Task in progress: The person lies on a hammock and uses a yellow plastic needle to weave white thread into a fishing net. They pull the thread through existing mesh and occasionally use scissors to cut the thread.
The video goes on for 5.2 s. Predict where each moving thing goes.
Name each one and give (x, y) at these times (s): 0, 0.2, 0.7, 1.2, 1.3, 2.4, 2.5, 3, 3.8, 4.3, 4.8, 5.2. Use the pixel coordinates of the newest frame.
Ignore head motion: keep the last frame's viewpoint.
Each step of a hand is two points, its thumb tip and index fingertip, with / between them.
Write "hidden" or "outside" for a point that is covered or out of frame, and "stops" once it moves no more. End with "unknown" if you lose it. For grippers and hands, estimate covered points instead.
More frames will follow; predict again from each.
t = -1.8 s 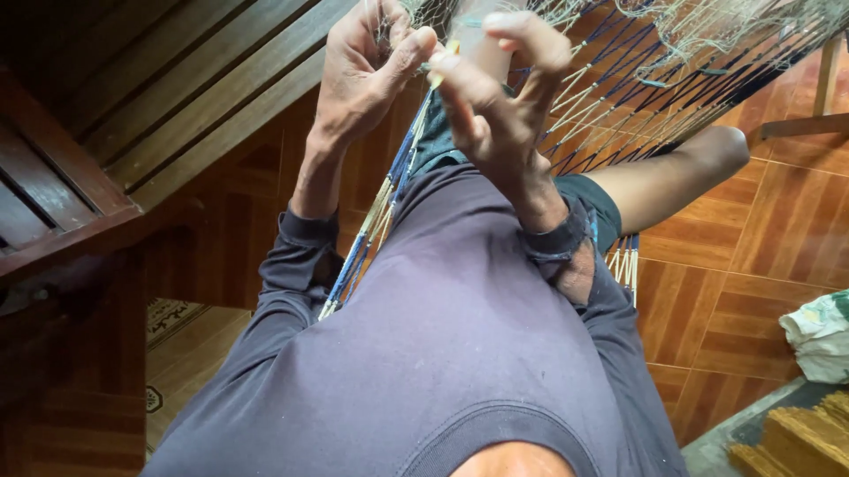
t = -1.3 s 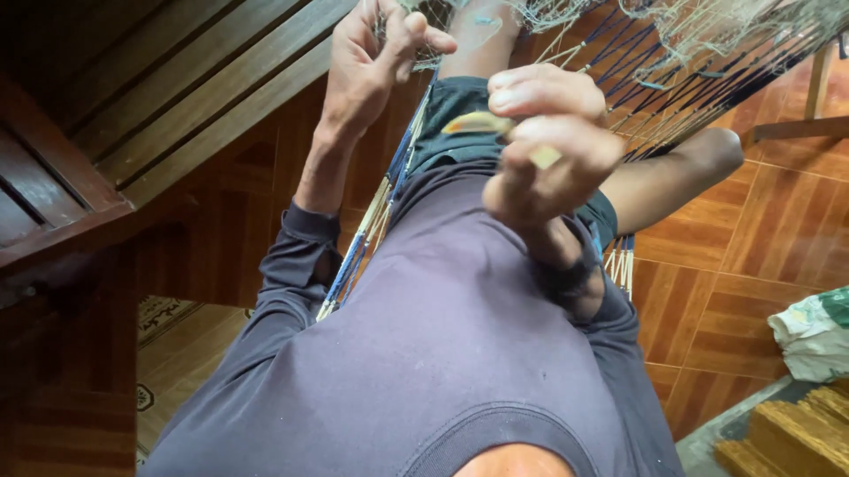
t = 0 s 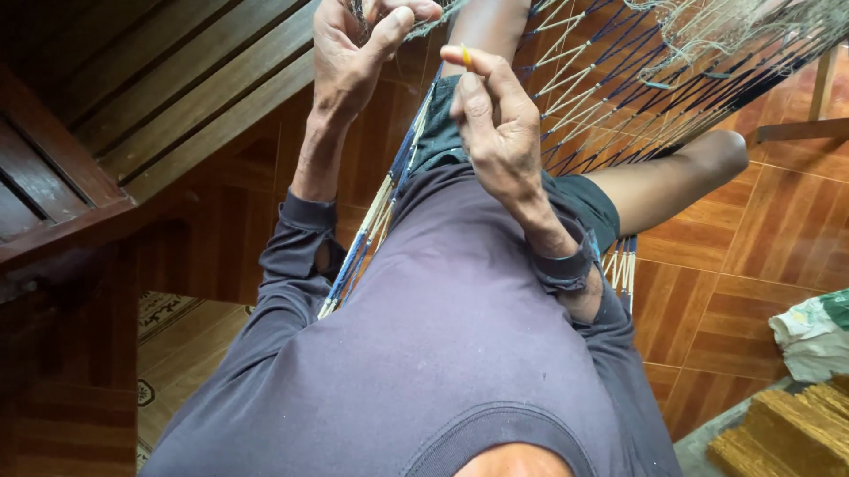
yellow plastic netting needle: (468, 66) (463, 114) (443, 120) (452, 107) (452, 110) (439, 128) (439, 127) (455, 105) (491, 76) (552, 76) (590, 100) (501, 134)
pale green fishing net: (411, 16) (412, 15) (420, 13) (420, 18) (420, 19) (418, 20) (418, 20) (420, 23) (427, 28) (425, 30) (420, 15) outside
left hand: (411, 7)/(430, 15) (413, 9)/(397, 34) (422, 20)/(386, 32) (431, 27)/(401, 36) (430, 28)/(402, 37) (436, 31)/(403, 41) (436, 32)/(402, 40) (443, 36)/(427, 25) (414, 25)/(408, 46) (402, 13)/(428, 26) (391, 7)/(392, 24) (388, 13)/(387, 26)
right hand: (465, 80)/(447, 49) (459, 83)/(452, 36) (441, 74)/(428, 70) (452, 60)/(440, 55) (455, 63)/(441, 57) (435, 81)/(422, 76) (435, 77)/(423, 71) (456, 56)/(436, 48) (521, 38)/(515, 1) (606, 75)/(581, 47) (605, 76)/(612, 66) (465, 122)/(447, 119)

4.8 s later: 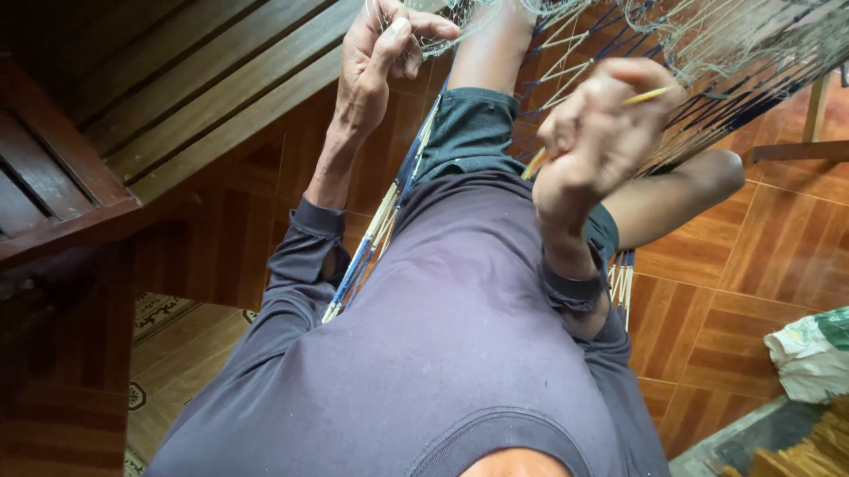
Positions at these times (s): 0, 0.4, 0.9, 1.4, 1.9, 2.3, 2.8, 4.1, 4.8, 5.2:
yellow plastic netting needle: (594, 117) (506, 147) (480, 199) (475, 226) (481, 239) (490, 249) (510, 247) (521, 225) (500, 244) (459, 242)
pale green fishing net: (431, 32) (427, 14) (427, 16) (431, 17) (433, 14) (433, 14) (435, 13) (439, 13) (439, 10) outside
left hand: (405, 24)/(404, 39) (401, 30)/(399, 42) (398, 25)/(398, 38) (399, 16)/(397, 31) (398, 11)/(394, 27) (395, 10)/(395, 24) (405, 19)/(396, 26) (415, 19)/(392, 26) (422, 46)/(400, 29) (439, 36)/(415, 35)
right hand: (609, 95)/(615, 86) (472, 134)/(455, 131) (440, 188)/(425, 186) (439, 217)/(425, 212) (443, 225)/(431, 220) (445, 233)/(436, 226) (456, 226)/(446, 220) (461, 203)/(450, 201) (439, 226)/(423, 216) (409, 231)/(391, 204)

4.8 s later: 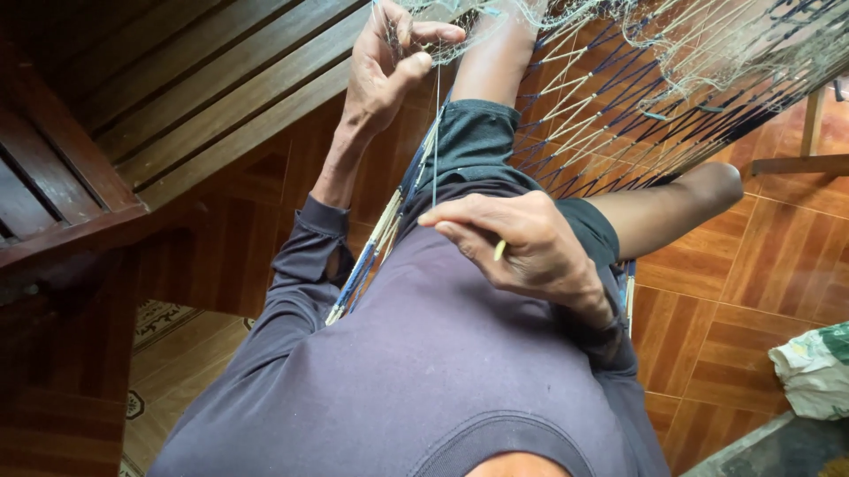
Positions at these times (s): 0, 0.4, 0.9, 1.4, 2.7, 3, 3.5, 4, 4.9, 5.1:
yellow plastic netting needle: (500, 248) (461, 246) (434, 247) (414, 235) (517, 129) (484, 152) (488, 149) (481, 153) (471, 95) (471, 93)
pale green fishing net: (443, 27) (451, 15) (454, 13) (449, 15) (430, 18) (428, 13) (426, 10) (424, 2) (449, 15) (452, 19)
left hand: (427, 60)/(406, 44) (443, 51)/(420, 50) (446, 54)/(419, 54) (420, 32)/(424, 46) (399, 28)/(392, 48) (395, 24)/(388, 49) (393, 27)/(390, 49) (378, 20)/(384, 45) (431, 47)/(441, 68) (433, 52)/(465, 75)
right hand: (441, 231)/(426, 221) (412, 235)/(396, 208) (398, 236)/(374, 206) (397, 232)/(376, 200) (512, 141)/(501, 100) (477, 106)/(458, 100) (483, 105)/(468, 102) (473, 119)/(467, 124) (480, 104)/(476, 91) (480, 102)/(474, 87)

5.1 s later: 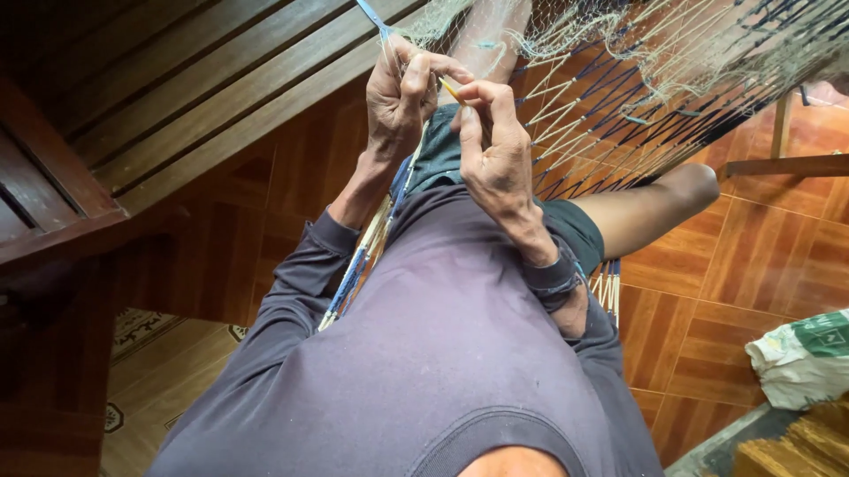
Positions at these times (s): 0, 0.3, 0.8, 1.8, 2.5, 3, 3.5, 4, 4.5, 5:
yellow plastic netting needle: (460, 99) (460, 96) (474, 106) (648, 125) (630, 150) (694, 146) (712, 155) (585, 175) (496, 188) (447, 198)
pale green fishing net: (440, 27) (444, 27) (457, 36) (437, 33) stops
left hand: (422, 59)/(453, 82) (432, 58)/(441, 77) (448, 78)/(454, 92) (430, 68)/(425, 81) (422, 66)/(418, 77) (417, 71)/(418, 80) (415, 64)/(415, 75) (399, 49)/(398, 64) (391, 34)/(389, 50) (429, 66)/(388, 50)
right hand: (469, 108)/(463, 93) (471, 105)/(463, 95) (473, 111)/(486, 76) (704, 110)/(700, 93) (579, 136)/(563, 154) (657, 113)/(628, 139) (665, 116)/(649, 134) (515, 183)/(516, 188) (465, 202)/(470, 204) (431, 203)/(445, 212)

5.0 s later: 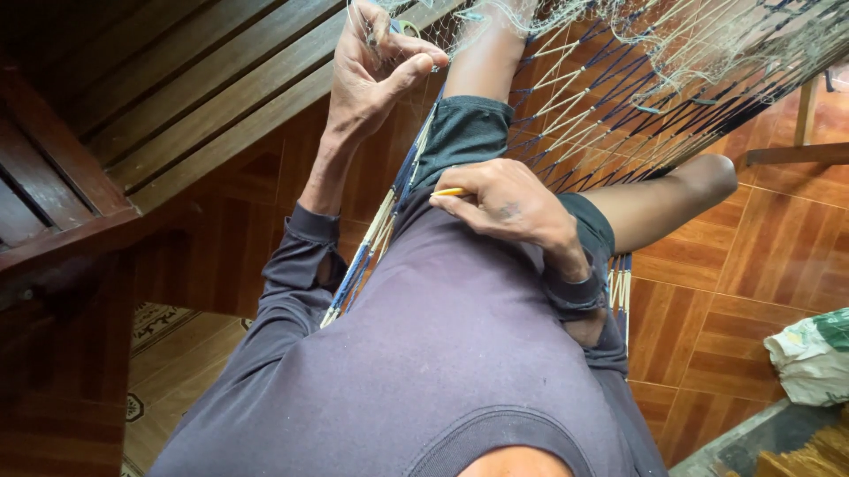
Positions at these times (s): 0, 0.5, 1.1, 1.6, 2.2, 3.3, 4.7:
yellow plastic netting needle: (451, 193) (482, 96) (465, 95) (475, 91) (469, 98) (479, 95) (470, 90)
pale green fishing net: (435, 24) (426, 26) (431, 25) (441, 27) (476, 29) (457, 25) (478, 35)
left hand: (430, 58)/(388, 43) (411, 46)/(382, 47) (437, 66)/(408, 66) (445, 74)/(417, 74) (460, 94)/(438, 94) (449, 80)/(421, 82) (465, 97)/(440, 102)
right hand: (434, 199)/(449, 207) (495, 109)/(477, 109) (473, 110)/(468, 98) (489, 98)/(480, 89) (467, 101)/(465, 78) (492, 107)/(480, 78) (465, 99)/(469, 77)

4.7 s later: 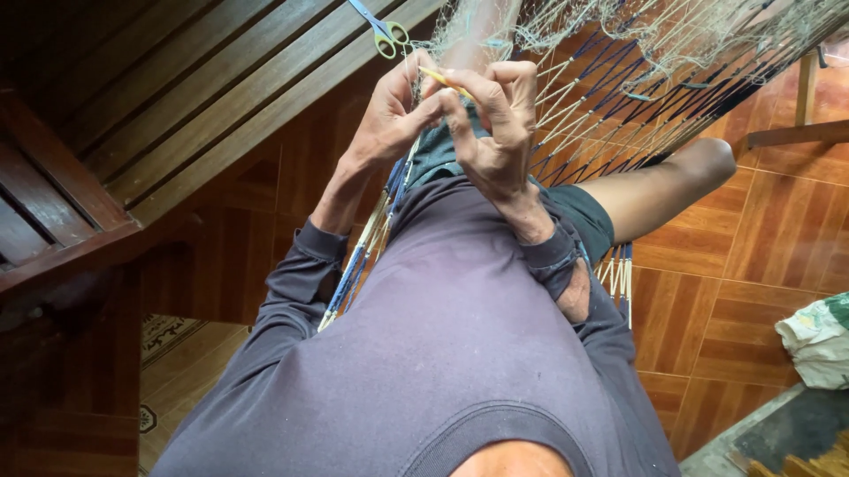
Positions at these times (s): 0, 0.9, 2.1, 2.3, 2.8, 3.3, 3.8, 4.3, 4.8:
yellow plastic netting needle: (452, 85) (442, 83) (445, 100) (429, 107) (431, 188) (401, 169) (429, 160) (433, 146) (472, 110)
pale green fishing net: (458, 29) (453, 27) (458, 32) (460, 34) (452, 34) (420, 24) (416, 24) (419, 23) (421, 31)
left hand: (449, 92)/(425, 99) (446, 88)/(419, 93) (445, 105)/(429, 99) (447, 105)/(433, 101) (449, 82)/(423, 91) (410, 55)/(391, 68) (411, 56)/(391, 68) (413, 60)/(393, 71) (413, 68)/(396, 72)
right hand: (448, 94)/(450, 72) (468, 87)/(455, 71) (444, 117)/(447, 81) (438, 109)/(435, 92) (428, 182)/(422, 182) (422, 144)/(414, 147) (428, 123)/(416, 126) (432, 121)/(421, 114) (484, 109)/(481, 62)

